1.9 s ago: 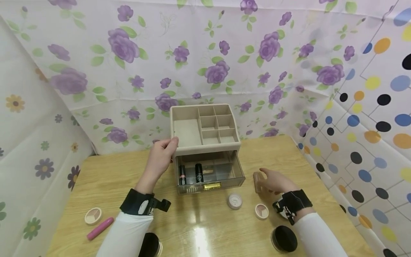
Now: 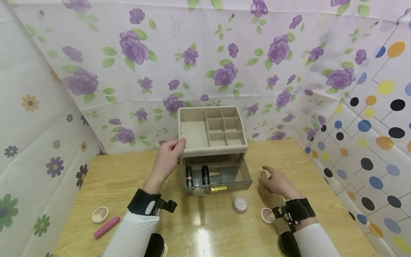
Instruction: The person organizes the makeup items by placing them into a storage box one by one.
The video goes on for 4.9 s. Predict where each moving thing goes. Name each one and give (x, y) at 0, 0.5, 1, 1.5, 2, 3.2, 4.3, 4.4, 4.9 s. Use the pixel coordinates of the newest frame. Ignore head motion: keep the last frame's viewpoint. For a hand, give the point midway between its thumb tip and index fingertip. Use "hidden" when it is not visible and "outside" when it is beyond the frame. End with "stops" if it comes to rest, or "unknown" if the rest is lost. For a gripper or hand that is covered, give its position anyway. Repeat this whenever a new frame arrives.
rose-gold lipstick tube: (263, 178) (268, 168) (250, 165) (233, 164) (222, 166) (211, 171) stops
right hand: (258, 169) (262, 158) (245, 155) (229, 158) (216, 163) (206, 167) (204, 167) (205, 166) (209, 164)

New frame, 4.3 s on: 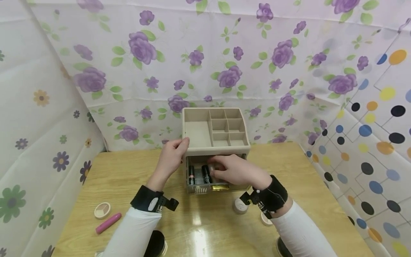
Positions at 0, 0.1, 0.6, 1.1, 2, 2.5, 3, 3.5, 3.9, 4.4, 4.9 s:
left hand: (182, 146) (183, 146) (182, 146) (182, 146) (182, 147) (184, 145) (138, 172) (123, 206) (132, 208) (137, 208) (136, 207)
right hand: (207, 166) (208, 165) (212, 164) (230, 151) (241, 142) stops

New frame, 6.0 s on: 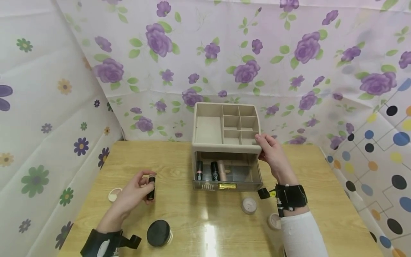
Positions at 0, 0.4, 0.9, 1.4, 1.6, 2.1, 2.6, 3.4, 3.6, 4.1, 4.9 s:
black lipstick with metallic band: (151, 188) (158, 175) (198, 167) (230, 165) (236, 164) (243, 170) (248, 177) (249, 178) (250, 178) (251, 178) (249, 174)
left hand: (155, 177) (160, 165) (201, 158) (233, 157) (239, 160) (240, 169) (245, 166) (247, 167) (247, 168) (246, 168) (246, 160)

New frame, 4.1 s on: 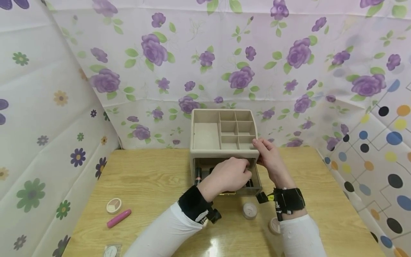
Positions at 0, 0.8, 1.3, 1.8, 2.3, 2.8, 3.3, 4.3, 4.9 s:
left hand: (245, 172) (243, 164) (220, 158) (163, 163) (133, 188) (131, 201) (131, 206) (130, 213) (130, 212)

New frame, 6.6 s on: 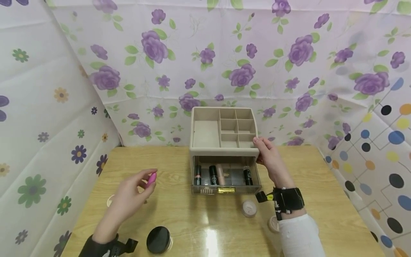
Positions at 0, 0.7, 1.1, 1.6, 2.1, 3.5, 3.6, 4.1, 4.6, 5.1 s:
bright pink cosmetic tube: (150, 181) (173, 173) (188, 166) (212, 164) (229, 167) (239, 181) (238, 181) (231, 182) (229, 171) (229, 171)
left hand: (156, 176) (178, 167) (192, 160) (215, 158) (230, 164) (233, 170) (232, 169) (229, 167) (236, 162) (236, 197)

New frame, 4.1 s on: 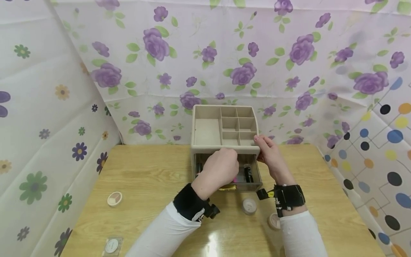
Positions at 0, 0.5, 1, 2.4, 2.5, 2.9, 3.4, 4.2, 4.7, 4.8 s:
bright pink cosmetic tube: (234, 179) (234, 167) (234, 167) (234, 167) (234, 167) (234, 167) (234, 167) hidden hidden hidden
clear organizer drawer with gold handle: (227, 174) (227, 174) (227, 174) (226, 171) (226, 170) (226, 168) (226, 166) (225, 159) stops
left hand: (231, 165) (237, 160) (238, 194) (226, 185) (225, 183) (226, 182) (225, 178) (223, 164) stops

